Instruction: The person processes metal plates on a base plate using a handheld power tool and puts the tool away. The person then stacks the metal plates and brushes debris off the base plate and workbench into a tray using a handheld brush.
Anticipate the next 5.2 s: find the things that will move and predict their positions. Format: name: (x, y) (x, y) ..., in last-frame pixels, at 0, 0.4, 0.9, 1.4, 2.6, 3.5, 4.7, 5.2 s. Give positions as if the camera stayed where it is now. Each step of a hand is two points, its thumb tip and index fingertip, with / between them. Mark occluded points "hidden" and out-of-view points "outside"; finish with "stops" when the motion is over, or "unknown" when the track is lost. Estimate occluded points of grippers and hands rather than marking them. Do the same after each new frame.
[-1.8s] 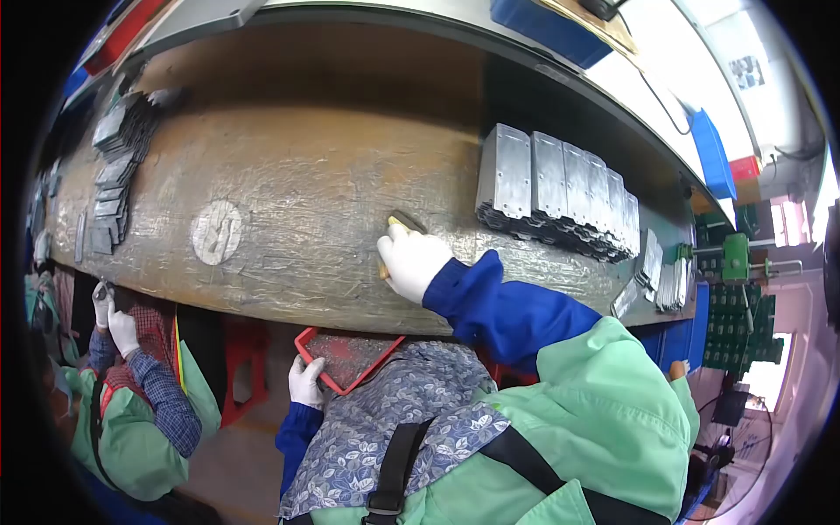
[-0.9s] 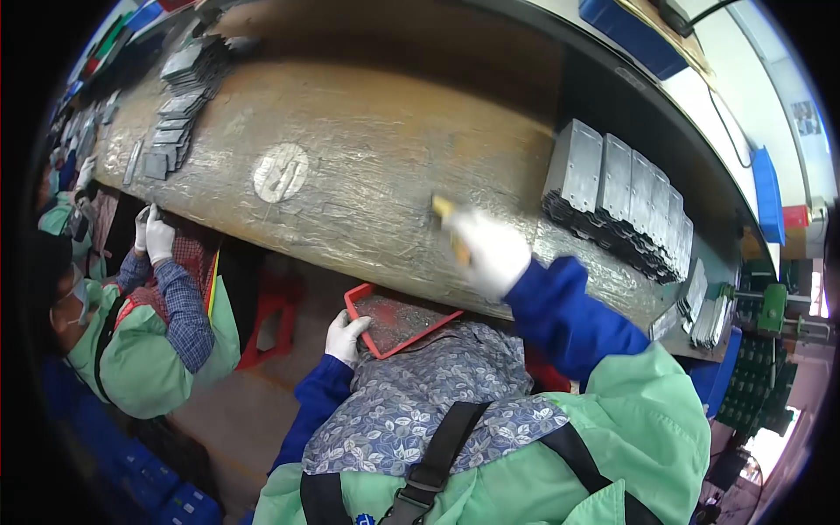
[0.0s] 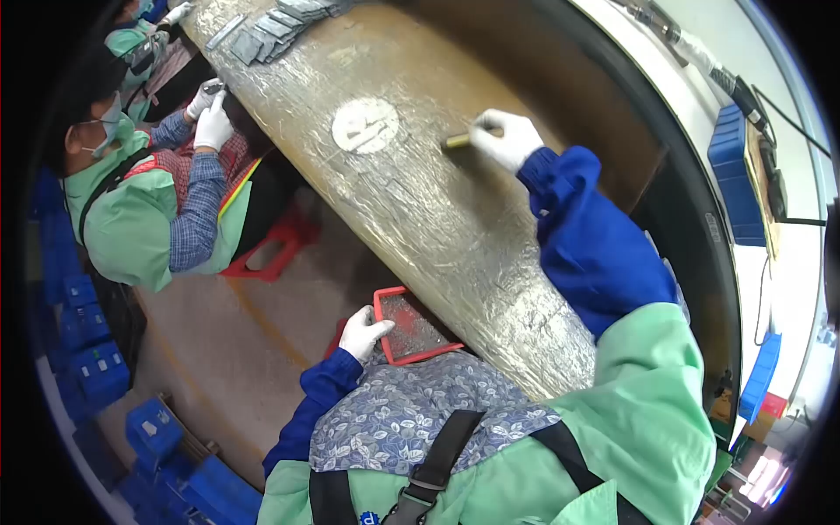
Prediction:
red plastic tray: (411, 328) (423, 333) (423, 338) (424, 340) (428, 341) (427, 342) (421, 344) (414, 339)
yellow-handled brush: (466, 139) (469, 203) (486, 265) (495, 292) (539, 183) (535, 275) (518, 299) (528, 327)
left hand: (389, 323)/(386, 316) (402, 328)/(397, 321) (404, 334)/(399, 328) (405, 337)/(399, 329) (408, 338)/(402, 333) (407, 336)/(403, 330) (405, 342)/(397, 334) (416, 337)/(405, 331)
right hand: (472, 134)/(475, 131) (477, 201)/(473, 191) (489, 278)/(483, 266) (497, 297)/(499, 291) (534, 192)/(531, 190) (525, 272)/(534, 273) (511, 325)/(519, 310) (518, 344)/(520, 321)

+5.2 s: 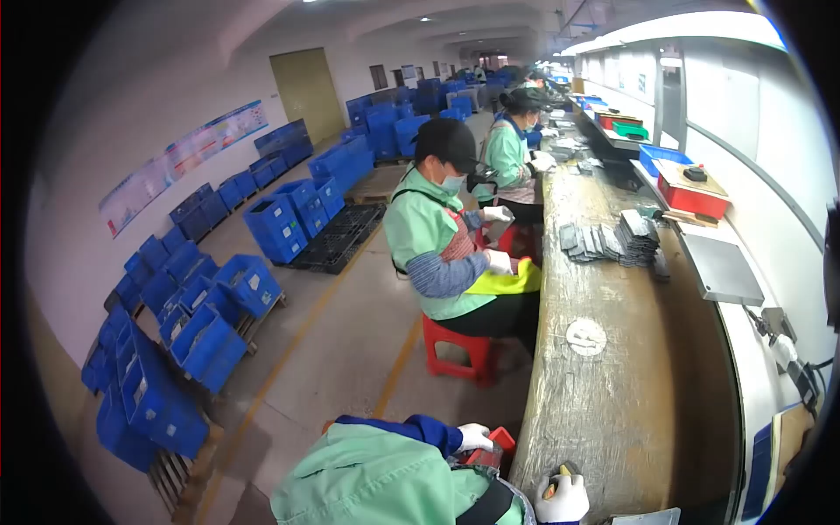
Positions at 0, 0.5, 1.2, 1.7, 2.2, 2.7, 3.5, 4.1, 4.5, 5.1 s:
yellow-handled brush: (562, 474) (565, 473) (563, 470) (565, 472) (567, 469) (585, 472) (549, 477) (526, 470) (548, 477) (511, 465)
right hand: (546, 479)/(561, 466) (541, 483)/(554, 484) (541, 479)/(552, 483) (541, 479)/(553, 481) (546, 477)/(557, 476) (571, 478)/(576, 478) (524, 489)/(528, 486) (497, 482)/(502, 479) (523, 489)/(531, 485) (481, 472)/(487, 470)

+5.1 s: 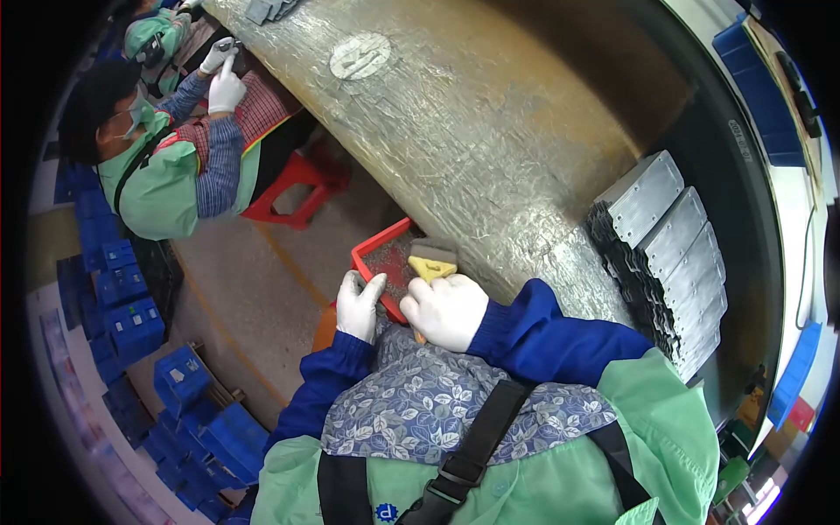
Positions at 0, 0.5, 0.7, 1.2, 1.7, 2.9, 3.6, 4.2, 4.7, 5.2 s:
red plastic tray: (396, 268) (402, 271) (404, 272) (409, 269) (415, 266) (399, 278) (393, 287) (392, 282) (391, 284) (385, 289)
yellow-handled brush: (432, 270) (441, 219) (477, 212) (511, 238) (573, 233) (437, 269) (405, 248) (437, 280) (401, 290) (394, 301)
left hand: (381, 275)/(375, 278) (378, 280)/(373, 282) (379, 282)/(374, 282) (379, 282)/(376, 277) (382, 280)/(380, 277) (380, 295)/(375, 292) (378, 294)/(375, 296) (380, 299)/(374, 299) (381, 304)/(377, 303) (370, 313)/(366, 308)
right hand: (416, 315)/(418, 305) (447, 257)/(445, 247) (480, 244)/(483, 237) (502, 274)/(503, 264) (555, 265)/(561, 256) (445, 318)/(441, 301) (435, 281)/(426, 268) (456, 316)/(452, 306) (431, 318)/(428, 306) (414, 325)/(418, 312)

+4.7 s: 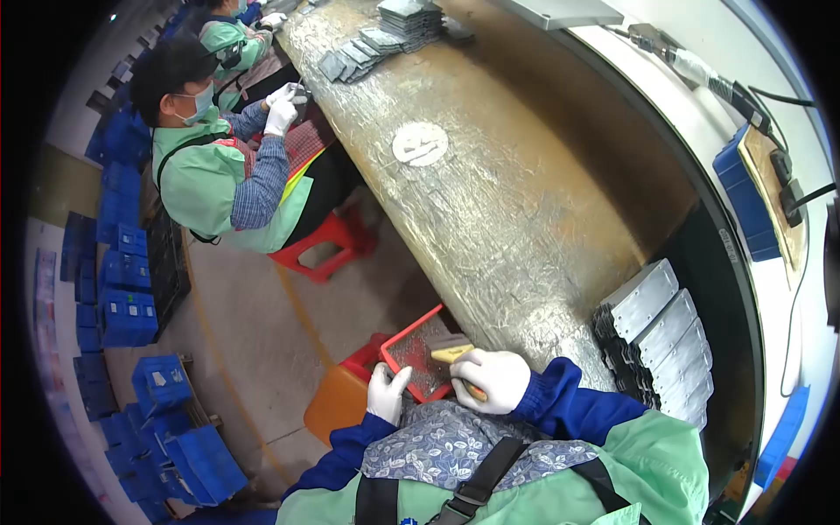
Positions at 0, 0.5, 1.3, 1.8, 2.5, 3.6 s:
red plastic tray: (425, 353) (420, 356) (440, 371) (527, 356) (784, 376) (759, 275)
yellow-handled brush: (454, 356) (442, 364) (470, 390) (579, 354) (785, 416) (769, 288)
left hand: (407, 370)/(402, 368) (396, 375)/(392, 370) (379, 378)/(377, 356) (428, 353)/(436, 313) (510, 303)/(512, 300) (426, 346)/(429, 338)
right hand: (459, 385)/(459, 375) (441, 389)/(446, 379) (495, 350)/(488, 340) (561, 358)/(562, 310) (783, 430)/(782, 417) (502, 388)/(489, 380)

